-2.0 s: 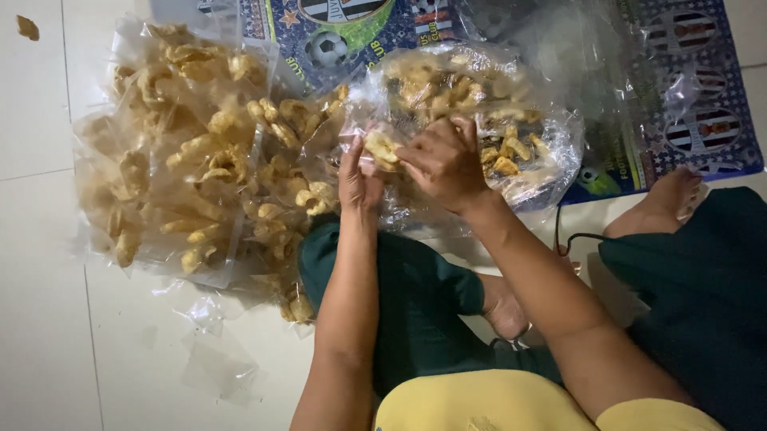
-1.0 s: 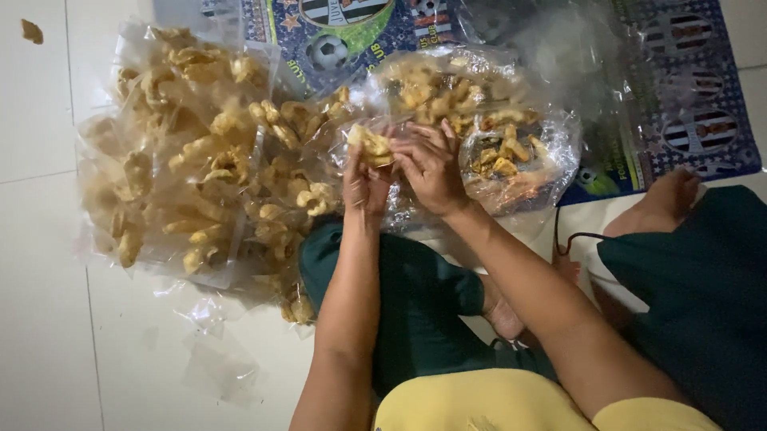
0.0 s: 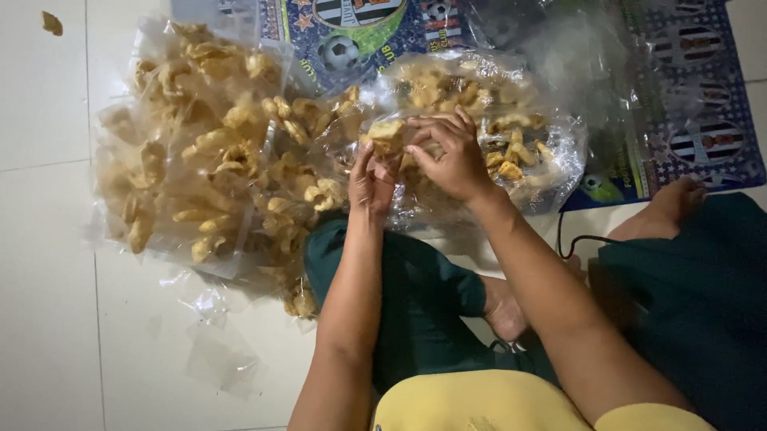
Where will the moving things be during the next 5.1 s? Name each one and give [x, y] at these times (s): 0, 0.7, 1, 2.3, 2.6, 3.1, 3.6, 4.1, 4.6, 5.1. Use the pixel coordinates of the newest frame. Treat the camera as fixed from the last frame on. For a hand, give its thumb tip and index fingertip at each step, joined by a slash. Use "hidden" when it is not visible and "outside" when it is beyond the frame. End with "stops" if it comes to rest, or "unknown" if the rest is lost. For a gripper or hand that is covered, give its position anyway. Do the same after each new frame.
small clear plastic bag: [388, 136] [386, 145] [378, 157] [272, 170] [280, 167] [318, 155] [340, 158] stops
pale curled fried cracker: [385, 132] [385, 142] [379, 153] [265, 163] [276, 161] [323, 151] [335, 158] stops
small clear plastic bag: hidden hidden hidden hidden hidden hidden hidden hidden [424, 177] [445, 156]
left hand: [374, 144]/[376, 132] [384, 165]/[337, 151] [405, 172]/[351, 145] [268, 167]/[241, 168] [273, 168]/[246, 168] [320, 157]/[291, 155] [379, 146]/[373, 135] [413, 173]/[401, 159] [420, 182]/[399, 156] [418, 164]/[383, 151]
right hand: [407, 148]/[415, 142] [407, 139]/[419, 141] [400, 152]/[412, 149] [371, 203]/[363, 187] [357, 199]/[348, 185] [370, 205]/[364, 197] [394, 168]/[393, 163] [445, 183]/[466, 153] [448, 173]/[448, 165] [481, 131]/[483, 125]

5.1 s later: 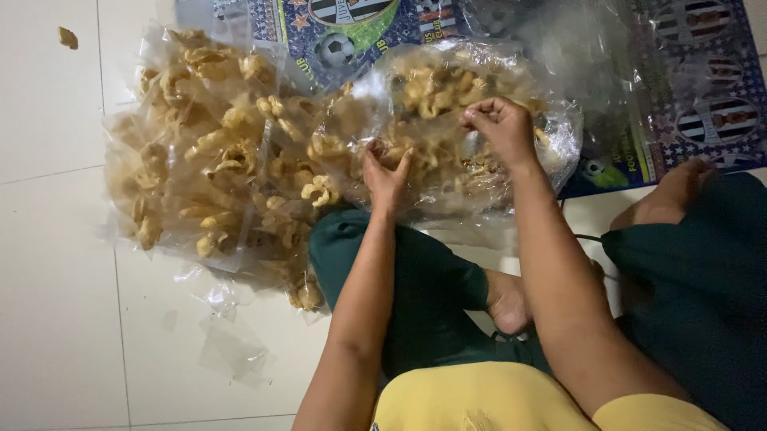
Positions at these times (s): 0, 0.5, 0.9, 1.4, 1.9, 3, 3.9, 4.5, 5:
small clear plastic bag: [434, 141] [465, 106] [443, 126] [442, 163] [431, 170] [434, 174] [434, 175] [433, 166] [429, 165]
left hand: [412, 152]/[377, 141] [371, 154]/[362, 153] [398, 150]/[365, 131] [428, 159]/[392, 123] [414, 150]/[409, 146] [429, 161]/[422, 167] [432, 158]/[423, 168] [414, 152]/[412, 160] [408, 152]/[413, 155]
right hand: [467, 114]/[470, 108] [515, 91]/[518, 79] [485, 106]/[484, 105] [457, 140]/[455, 134] [438, 144]/[440, 137] [436, 143]/[436, 151] [434, 151]/[431, 146] [440, 139]/[434, 128] [428, 148]/[414, 137]

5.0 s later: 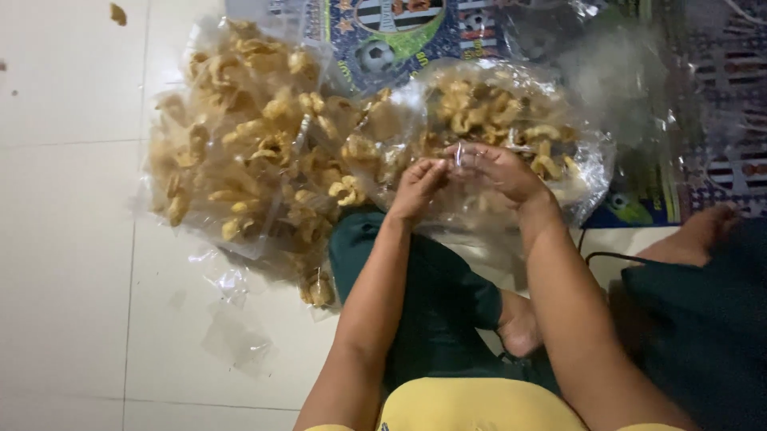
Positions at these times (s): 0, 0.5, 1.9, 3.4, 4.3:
small clear plastic bag: [461, 177] [451, 184] [437, 173] [419, 175] [422, 166]
left hand: [440, 163]/[445, 165] [439, 157]/[443, 160] [391, 144]/[423, 143] [393, 143]/[396, 141] [397, 136]/[398, 138]
right hand: [465, 161]/[451, 148] [451, 154]/[454, 154] [456, 153]/[443, 147] [433, 180]/[428, 151] [519, 107]/[519, 100]

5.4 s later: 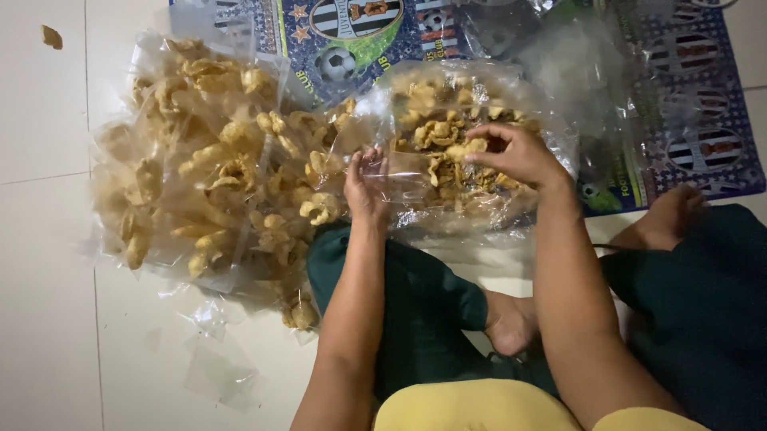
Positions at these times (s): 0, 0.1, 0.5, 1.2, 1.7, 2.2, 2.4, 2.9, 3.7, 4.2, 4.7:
small clear plastic bag: [395, 178] [395, 179] [395, 186] [392, 190] [390, 190] [389, 190] [389, 191] [397, 194] [400, 190] [409, 183] [410, 177]
curved golden fried cracker: [466, 150] [464, 167] [418, 186] [411, 193] [399, 202] [399, 208] [397, 207] [410, 197] [389, 193] [406, 180] [400, 173]
left hand: [359, 154]/[361, 156] [358, 157]/[360, 157] [354, 166]/[360, 165] [357, 169]/[365, 166] [355, 167]/[364, 162] [356, 166]/[365, 162] [357, 166]/[364, 163] [363, 164]/[370, 162] [372, 165]/[374, 158] [396, 166]/[393, 161] [395, 166]/[392, 164]
right hand: [469, 161]/[472, 136] [464, 178]/[466, 148] [427, 200]/[419, 165] [429, 199]/[428, 183] [419, 209]/[415, 188] [418, 209]/[416, 193] [414, 219]/[414, 202] [430, 206]/[427, 195] [414, 201]/[400, 180] [432, 177]/[423, 170] [426, 204]/[425, 185]

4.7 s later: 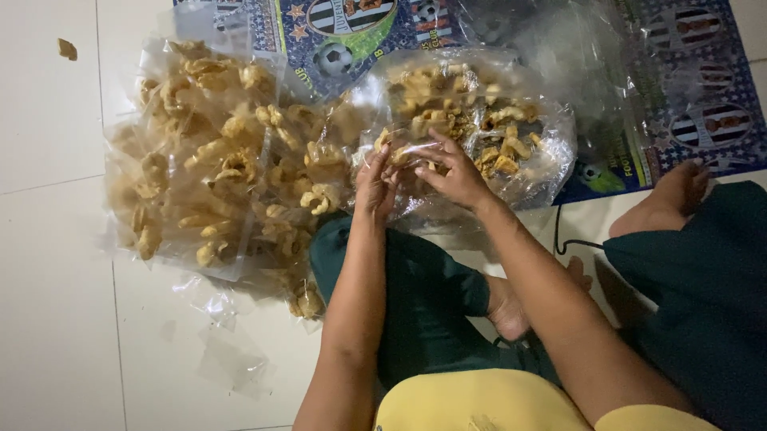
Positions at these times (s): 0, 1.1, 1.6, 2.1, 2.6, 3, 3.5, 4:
small clear plastic bag: [403, 157] [402, 152] [405, 152] [407, 152] [408, 154] [400, 155] [388, 148] [425, 153]
curved golden fried cracker: [393, 153] [387, 155] [397, 155] [402, 157] [401, 159] [381, 154] [386, 158] [432, 165]
long pale fried cracker: hidden [471, 111] [424, 138] [416, 138] [406, 147] [390, 146] [388, 144] [427, 158]
left hand: [388, 147]/[386, 146] [372, 149]/[382, 147] [383, 154]/[389, 154] [390, 149]/[393, 149] [394, 148]/[399, 147] [390, 148]/[390, 149] [370, 153]/[377, 142] [426, 178]/[414, 151]
right hand: [419, 182]/[417, 163] [475, 110]/[486, 96] [429, 140]/[444, 127] [428, 144]/[435, 138] [423, 149]/[428, 148] [422, 151]/[404, 144] [430, 148]/[422, 145] [452, 131]/[440, 130]

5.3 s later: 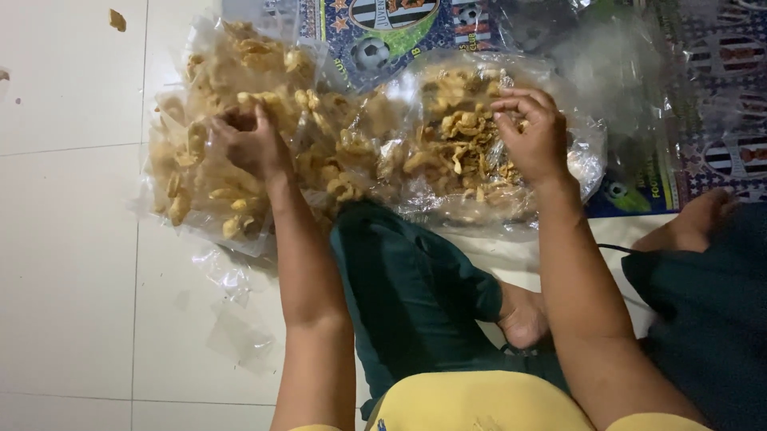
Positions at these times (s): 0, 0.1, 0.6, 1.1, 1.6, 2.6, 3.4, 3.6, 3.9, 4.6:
small clear plastic bag: hidden hidden hidden hidden [421, 161] [439, 167] [450, 163] [450, 165] [451, 162] [469, 150]
left hand: [262, 105]/[236, 113] [268, 110]/[226, 112] [346, 120]/[313, 112] [399, 154]/[394, 144] [398, 153]/[388, 143] [418, 150]/[417, 157] [393, 147]/[394, 149] [387, 146]/[389, 151] [389, 146]/[389, 150] [422, 159]/[404, 134]
right hand: [498, 115]/[495, 111] [491, 123]/[488, 119] [469, 166]/[472, 150] [442, 174]/[455, 146] [432, 152]/[441, 131] [467, 161]/[466, 152] [499, 147]/[498, 131] [497, 150]/[498, 138] [499, 140]/[500, 133] [511, 131]/[509, 122]

